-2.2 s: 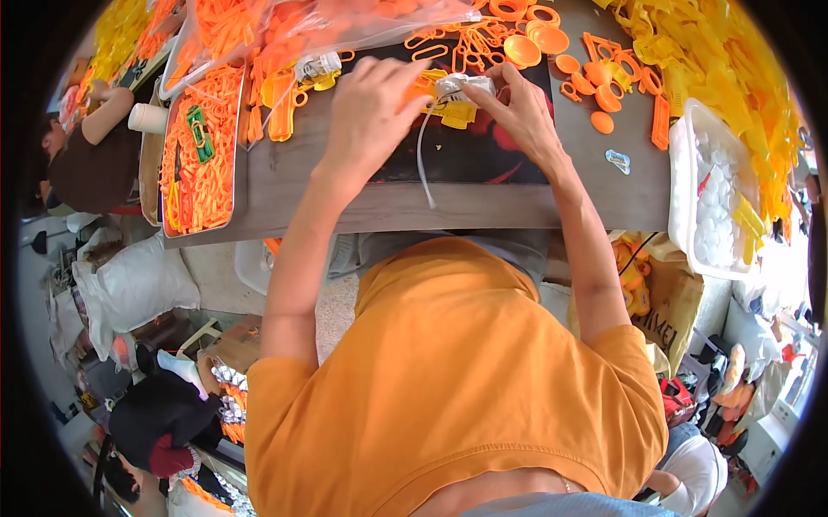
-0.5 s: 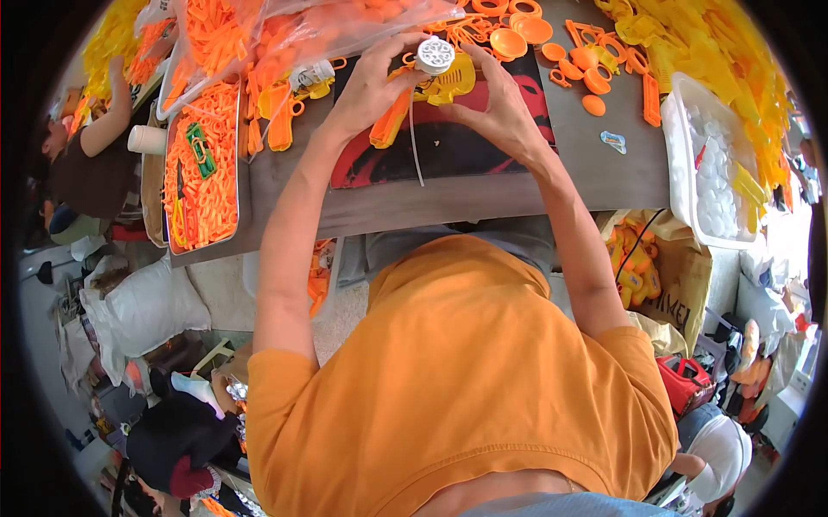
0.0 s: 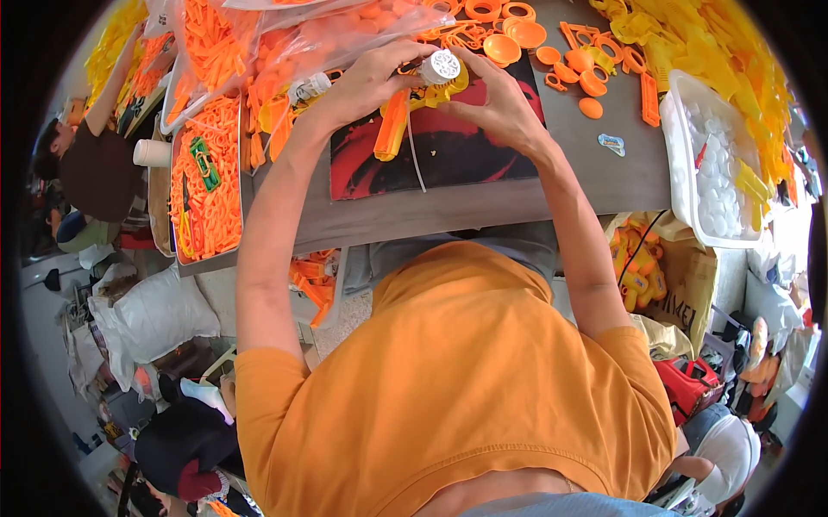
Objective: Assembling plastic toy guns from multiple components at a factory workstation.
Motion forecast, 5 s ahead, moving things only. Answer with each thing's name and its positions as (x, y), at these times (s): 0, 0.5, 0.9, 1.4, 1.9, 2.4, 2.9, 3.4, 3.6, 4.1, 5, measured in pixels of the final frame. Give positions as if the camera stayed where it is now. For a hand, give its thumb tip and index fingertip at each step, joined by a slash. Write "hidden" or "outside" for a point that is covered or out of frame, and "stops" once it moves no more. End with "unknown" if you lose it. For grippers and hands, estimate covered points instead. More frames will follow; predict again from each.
yellow toy gun shell with orange grip: (424, 93) (424, 91) (425, 91) (418, 96) (448, 111) (430, 98) (428, 104) (429, 108) (429, 108) (426, 108) (408, 96)
white motor unit with tube: (437, 69) (441, 71) (439, 70) (434, 68) (456, 97) (459, 88) (455, 89) (460, 91) (459, 89) (441, 93) (432, 91)
orange ring trigger: (554, 81) (554, 81) (554, 81) (554, 81) (554, 81) (554, 70) (485, 130) (434, 120) (432, 119) (414, 124) hidden
left hand: (421, 80)/(436, 51) (419, 76)/(442, 52) (421, 79)/(436, 53) (419, 81)/(430, 57) (442, 105)/(450, 82) (438, 119)/(421, 106) (424, 104)/(417, 97) (431, 106)/(421, 96) (437, 103)/(421, 92) (424, 102)/(418, 89) (431, 114)/(434, 95)
right hand: (439, 107)/(454, 48) (445, 104)/(457, 48) (443, 103)/(455, 49) (429, 101)/(452, 44) (491, 109)/(494, 76) (546, 77)/(553, 67) (493, 146)/(493, 134) (446, 134)/(443, 116) (450, 133)/(442, 117) (459, 112)/(447, 84) (448, 109)/(442, 88)

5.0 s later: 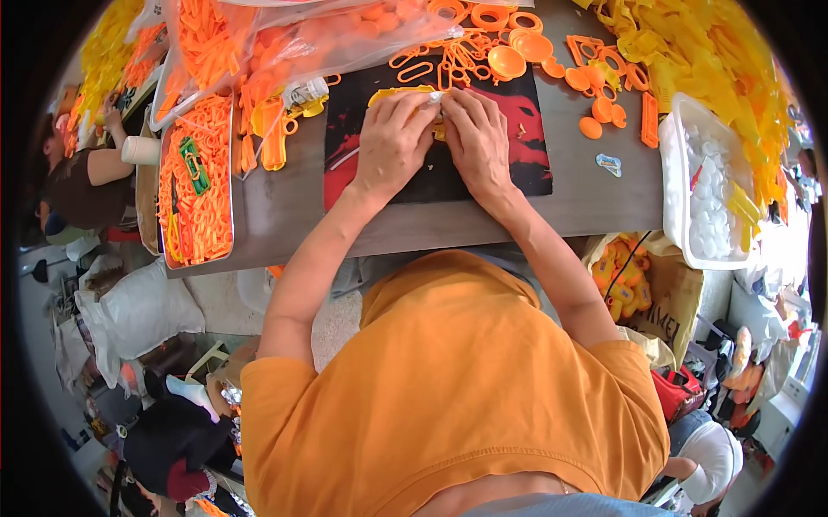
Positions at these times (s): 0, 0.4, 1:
yellow toy gun shell with orange grip: (411, 103) (369, 121) (392, 61)
white motor unit with tube: (436, 100) (399, 115) hidden
left hand: (433, 123)/(438, 104) (392, 149)/(385, 116) (389, 65)/(380, 37)
right hand: (450, 119)/(447, 97) (439, 97)/(426, 77) (550, 31)/(550, 24)

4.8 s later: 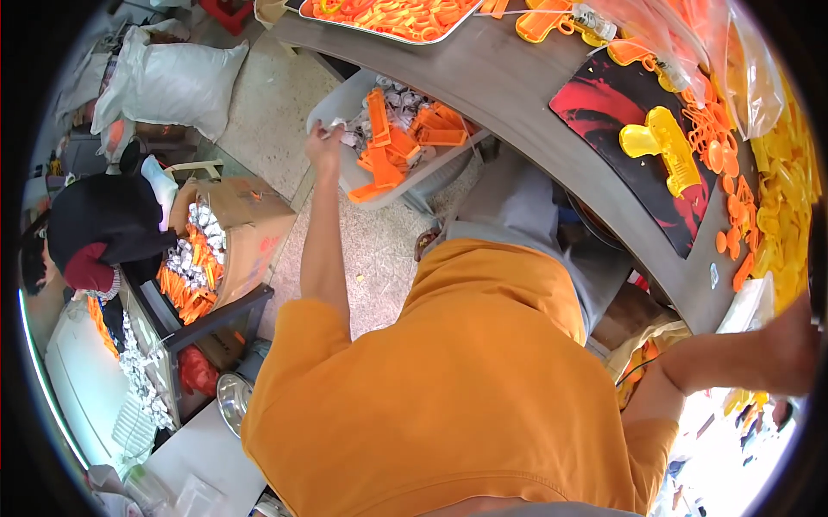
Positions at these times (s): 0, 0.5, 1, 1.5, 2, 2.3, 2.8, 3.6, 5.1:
yellow toy gun shell: (662, 145) (662, 145) (662, 145) (662, 145) (662, 145) (662, 145) (661, 149) (681, 138) (688, 126)
white motor unit with tube: (339, 131) (369, 55) (717, 145) (765, 180) hidden hidden (764, 250) (704, 202) (702, 178)
orange battery compartment: hidden (436, 78) (584, 203) (647, 163) (707, 155) (725, 173) (713, 258) (704, 250) (689, 212)
left hand: (344, 124)/(322, 117) (342, 74)/(328, 11) (592, 101)/(660, 62) (644, 129)/(700, 118) (749, 164)/(772, 150) (785, 185)/(789, 167) (648, 130)/(649, 105) (657, 121)/(672, 111) (655, 133)/(652, 128)

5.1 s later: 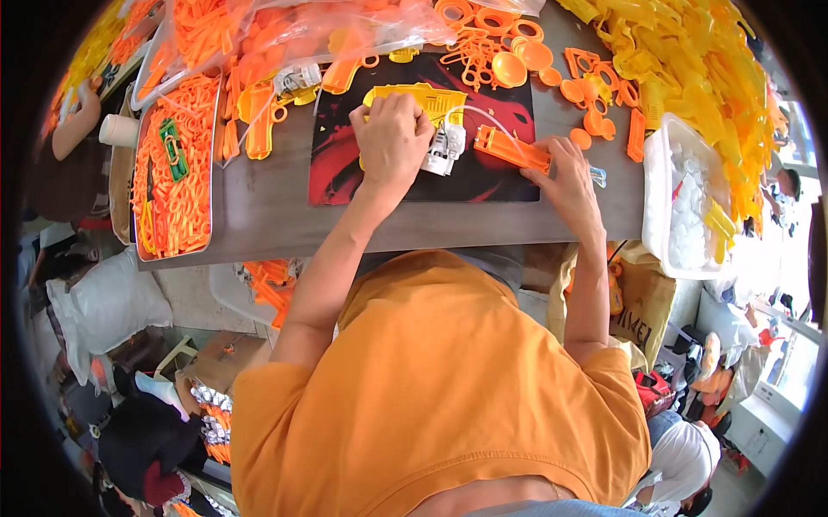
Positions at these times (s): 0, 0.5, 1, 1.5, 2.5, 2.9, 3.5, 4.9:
yellow toy gun shell: (417, 106) (432, 114) (432, 114) (432, 114) (420, 106) (413, 106) (425, 107) (436, 114)
white motor unit with tube: (444, 147) (444, 147) (444, 147) (444, 147) (444, 147) (444, 147) (444, 147) (479, 116)
orange battery compartment: (512, 150) (524, 134) (530, 94) (406, 138) (408, 129) (406, 127) (399, 117) (406, 109)
left hand: (422, 114)/(414, 115) (483, 103)/(490, 95) (487, 163)/(513, 155) (404, 138)/(395, 113) (412, 145)/(407, 127) (409, 144)/(406, 127) (405, 130)/(400, 113) (429, 124)/(436, 112)
right hand: (529, 170)/(539, 146) (538, 148)/(545, 121) (548, 100)/(553, 75) (455, 172)/(460, 147) (446, 115)/(440, 100) (434, 112)/(430, 95) (440, 129)/(442, 110) (473, 139)/(475, 116)

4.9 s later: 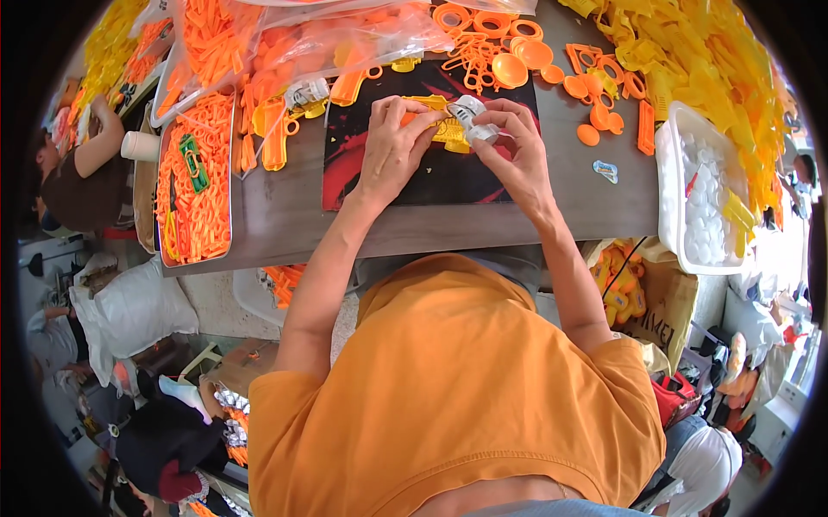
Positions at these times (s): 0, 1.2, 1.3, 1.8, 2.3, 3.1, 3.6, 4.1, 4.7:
yellow toy gun shell: (435, 119) (444, 128) (444, 128) (444, 128) (449, 129) (443, 127) (439, 110) (436, 111) (438, 131)
white motor unit with tube: (474, 118) (471, 110) (470, 110) (470, 112) (444, 109) (446, 104) (451, 88) (459, 88) (453, 115)
orange battery compartment: (409, 116) (397, 142) (397, 142) (397, 145) (397, 147) (393, 156) (396, 137) (389, 141) hidden
left hand: (435, 130)/(440, 118) (440, 87)/(440, 81) (443, 95)/(443, 86) (438, 114)/(456, 82) (433, 126)/(437, 87) (436, 116)/(438, 83) (429, 97)/(447, 71) (435, 92)/(452, 68) (428, 119)/(452, 97)
right hand: (477, 142)/(477, 119) (476, 135)/(476, 115) (476, 134)/(475, 114) (471, 133)/(477, 100) (455, 136)/(459, 126) (454, 155)/(466, 96) (449, 129)/(470, 70) (446, 122)/(476, 67) (439, 149)/(466, 92)

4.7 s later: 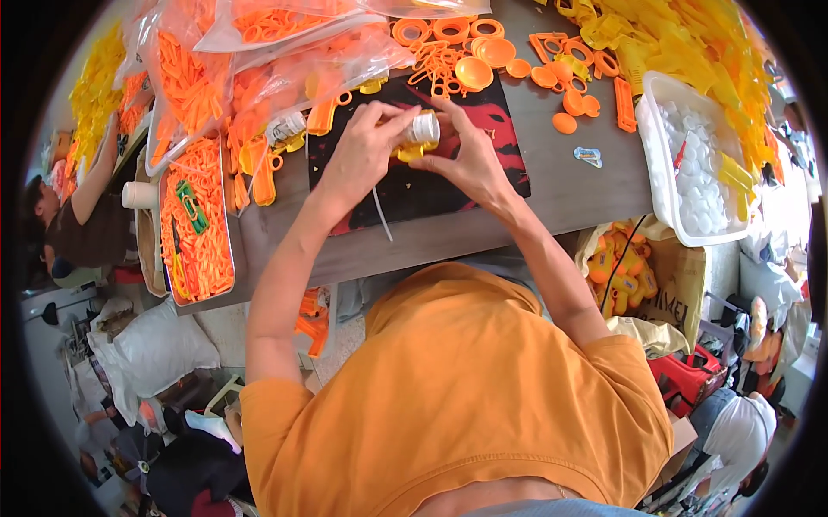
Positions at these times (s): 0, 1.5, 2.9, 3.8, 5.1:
yellow toy gun shell: (406, 147) (388, 138) stops
white motor unit with tube: (418, 129) (419, 121) (423, 120) (404, 123) (399, 119)
orange ring trigger: hidden (485, 98) (404, 153) (389, 156) hidden
left hand: (400, 136)/(418, 110) (390, 137)/(376, 130) (395, 140)/(385, 132) (384, 134)/(384, 119) (395, 143)/(400, 126)
right hand: (415, 163)/(433, 102) (491, 105)/(487, 92) (411, 169)/(407, 152) (418, 140)/(407, 110) (416, 134)/(407, 111)

